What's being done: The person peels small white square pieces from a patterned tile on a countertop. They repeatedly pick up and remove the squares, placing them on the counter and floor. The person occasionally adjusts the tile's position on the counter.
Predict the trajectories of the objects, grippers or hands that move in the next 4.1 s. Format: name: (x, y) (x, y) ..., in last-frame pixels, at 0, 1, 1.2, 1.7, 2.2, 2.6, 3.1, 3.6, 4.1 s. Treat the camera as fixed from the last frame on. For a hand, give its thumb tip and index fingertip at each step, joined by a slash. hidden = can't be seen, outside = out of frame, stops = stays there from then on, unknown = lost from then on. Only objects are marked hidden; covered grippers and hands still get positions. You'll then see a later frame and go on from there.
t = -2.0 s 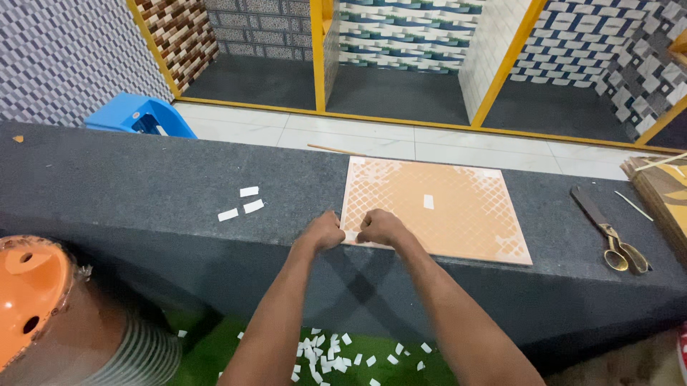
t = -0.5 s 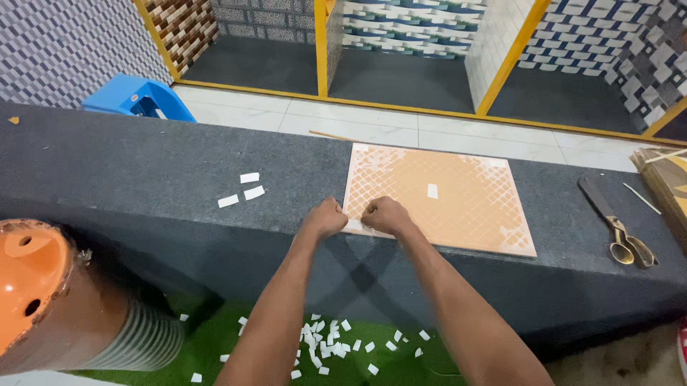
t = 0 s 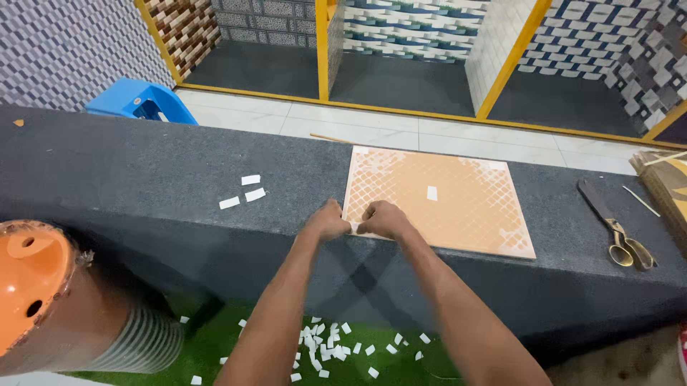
left hand: (356, 230)/(338, 215) (353, 222)/(338, 212) (356, 227)/(340, 216) (342, 223)/(340, 217) (357, 224)/(335, 205) (348, 228)/(340, 218) (343, 225)/(341, 220) (357, 226)/(337, 207) (342, 225)/(342, 218)

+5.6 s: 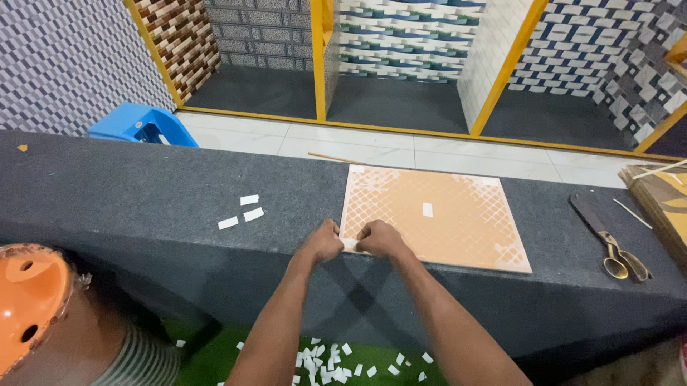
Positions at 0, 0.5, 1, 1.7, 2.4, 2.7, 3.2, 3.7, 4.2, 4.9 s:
left hand: (340, 244)/(339, 235) (339, 241)/(338, 236) (345, 246)/(338, 237) (340, 241)/(339, 237) (344, 245)/(339, 237) (339, 244)/(340, 237) (345, 239)/(337, 241) (351, 244)/(334, 232) (341, 245)/(338, 236) (353, 238)/(334, 230)

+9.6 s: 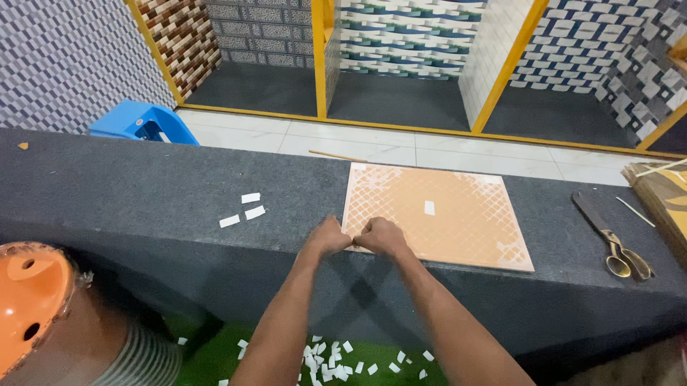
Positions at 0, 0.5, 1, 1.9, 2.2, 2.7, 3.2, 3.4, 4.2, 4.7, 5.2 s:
left hand: (360, 243)/(334, 223) (346, 243)/(338, 235) (344, 240)/(339, 238) (347, 243)/(340, 233) (342, 240)/(340, 235) (351, 238)/(340, 235) (352, 243)/(340, 232) (346, 242)/(339, 234) (353, 242)/(334, 225) (343, 244)/(338, 234) (347, 242)/(339, 234)

